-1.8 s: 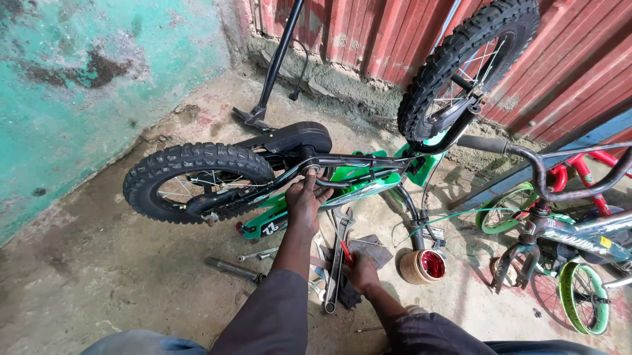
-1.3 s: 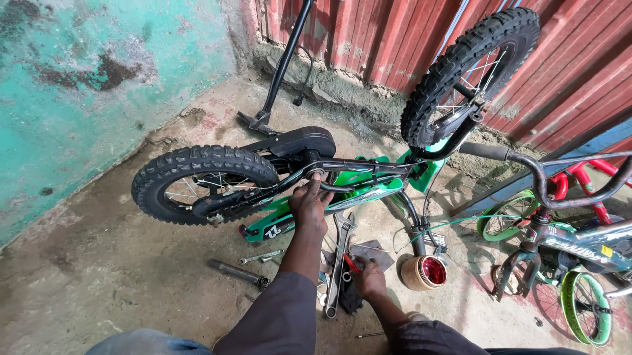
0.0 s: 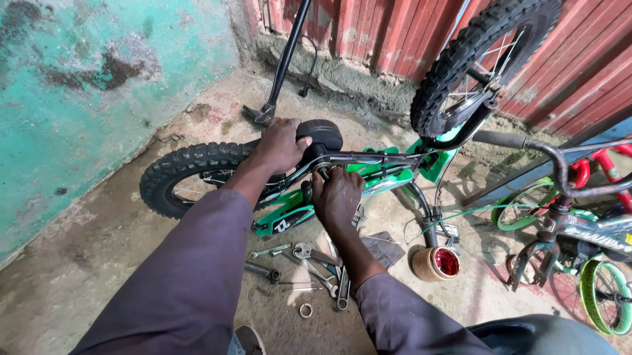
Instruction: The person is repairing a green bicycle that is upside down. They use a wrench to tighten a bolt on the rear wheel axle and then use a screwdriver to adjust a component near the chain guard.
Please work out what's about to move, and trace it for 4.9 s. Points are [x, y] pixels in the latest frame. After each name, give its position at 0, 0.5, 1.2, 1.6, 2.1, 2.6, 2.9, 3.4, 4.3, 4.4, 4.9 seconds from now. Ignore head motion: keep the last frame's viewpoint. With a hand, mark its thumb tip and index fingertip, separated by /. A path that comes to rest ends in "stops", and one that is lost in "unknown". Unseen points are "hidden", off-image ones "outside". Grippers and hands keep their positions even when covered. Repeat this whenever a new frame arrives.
right hand: [312, 174]/[328, 177] [313, 172]/[326, 176] [304, 186]/[326, 174] [305, 176]/[332, 160] [300, 189]/[319, 165] [308, 180]/[329, 173] [312, 177]/[326, 168] [310, 172]/[327, 175] [312, 170]/[327, 179] [314, 168]/[323, 182] [304, 181]/[329, 171]

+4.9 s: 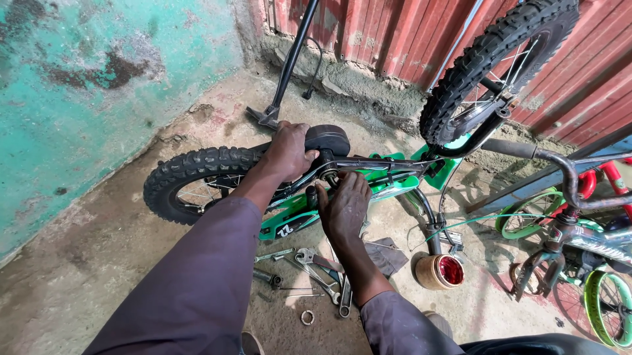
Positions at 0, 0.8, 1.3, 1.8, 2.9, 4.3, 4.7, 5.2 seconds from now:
right hand: [313, 186]/[339, 176] [318, 186]/[335, 172] [316, 180]/[339, 175] [309, 181]/[339, 184] [322, 174]/[337, 190] [309, 199]/[334, 191] [316, 194]/[339, 184] [305, 203]/[336, 186]

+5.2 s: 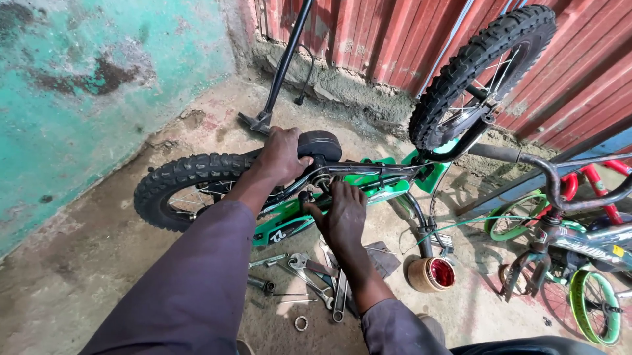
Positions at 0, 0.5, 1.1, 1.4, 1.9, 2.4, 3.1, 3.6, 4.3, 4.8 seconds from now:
right hand: [298, 209]/[328, 191] [314, 197]/[339, 181] [310, 196]/[333, 186] [308, 200]/[332, 186] [346, 154]/[363, 141] [366, 159]/[370, 156] [305, 198]/[337, 183] [308, 203]/[332, 190] [319, 194]/[339, 181] [316, 185]/[332, 188]

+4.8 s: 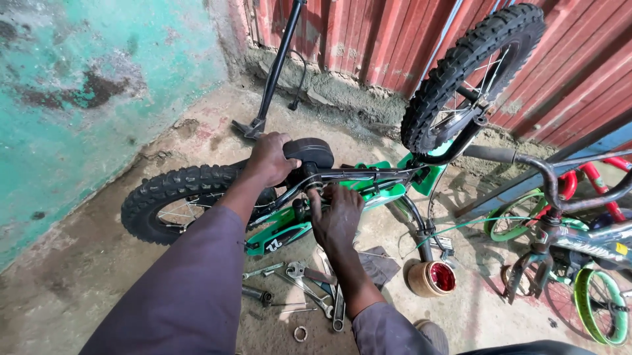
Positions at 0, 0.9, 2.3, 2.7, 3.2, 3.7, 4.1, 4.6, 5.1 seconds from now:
right hand: [307, 191]/[324, 193] [307, 192]/[323, 192] [313, 185]/[320, 207] [299, 193]/[330, 188] [321, 190]/[324, 199] [297, 198]/[317, 188] [300, 206]/[319, 191] [309, 199]/[321, 190] [295, 207]/[316, 184]

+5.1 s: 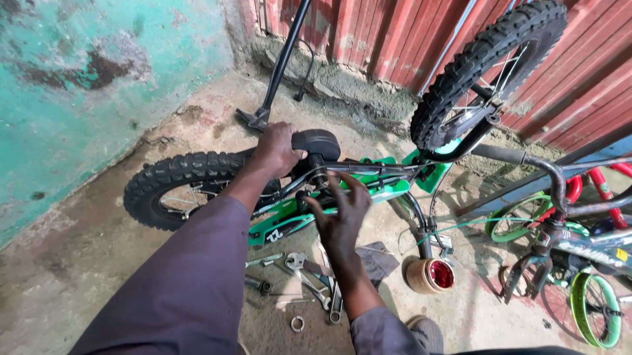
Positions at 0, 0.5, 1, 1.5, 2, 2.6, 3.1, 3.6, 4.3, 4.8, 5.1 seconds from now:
silver lock nut: hidden hidden hidden [367, 241] hidden hidden [363, 264] stops
left hand: [301, 154]/[294, 142] [300, 153]/[294, 140] [308, 155]/[296, 131] [346, 240]/[344, 231] [321, 210]/[328, 209] [310, 189]/[315, 186] [310, 177]/[322, 185] [305, 190]/[316, 194] [336, 232]/[338, 231] [300, 242]/[309, 245] [282, 237]/[291, 236]
right hand: [302, 197]/[325, 175] [334, 200]/[339, 191] [361, 260]/[357, 262] [386, 233]/[366, 231] [368, 247]/[371, 254] [325, 188]/[335, 177] [324, 193]/[325, 192] [356, 199]/[358, 196] [362, 270]/[373, 269] [363, 285]/[370, 278] [357, 283]/[371, 278]

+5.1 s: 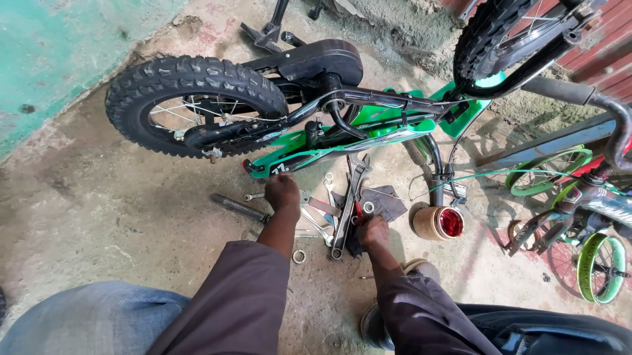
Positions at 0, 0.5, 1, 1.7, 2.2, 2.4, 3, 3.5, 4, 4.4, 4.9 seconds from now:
red-handled screwdriver: [357, 209] [351, 185] [329, 187] [240, 191] stops
screwdriver with round red handle: hidden hidden hidden hidden hidden [239, 143] outside outside outside outside outside
left hand: [280, 176]/[290, 176] [322, 185]/[325, 197] [295, 189]/[300, 192] [251, 197]/[244, 198] [258, 178]/[256, 183] [260, 196]/[271, 199] [324, 90]/[321, 93] [286, 8]/[279, 20] [271, 7]/[271, 21] [266, 13]/[263, 26] [264, 19]/[262, 28]
right hand: [352, 228]/[367, 224] [361, 186]/[367, 183] [322, 196]/[326, 195] [275, 222]/[276, 222] [258, 161]/[264, 162] [244, 158]/[262, 147] [265, 8]/[250, 6] outside outside outside outside

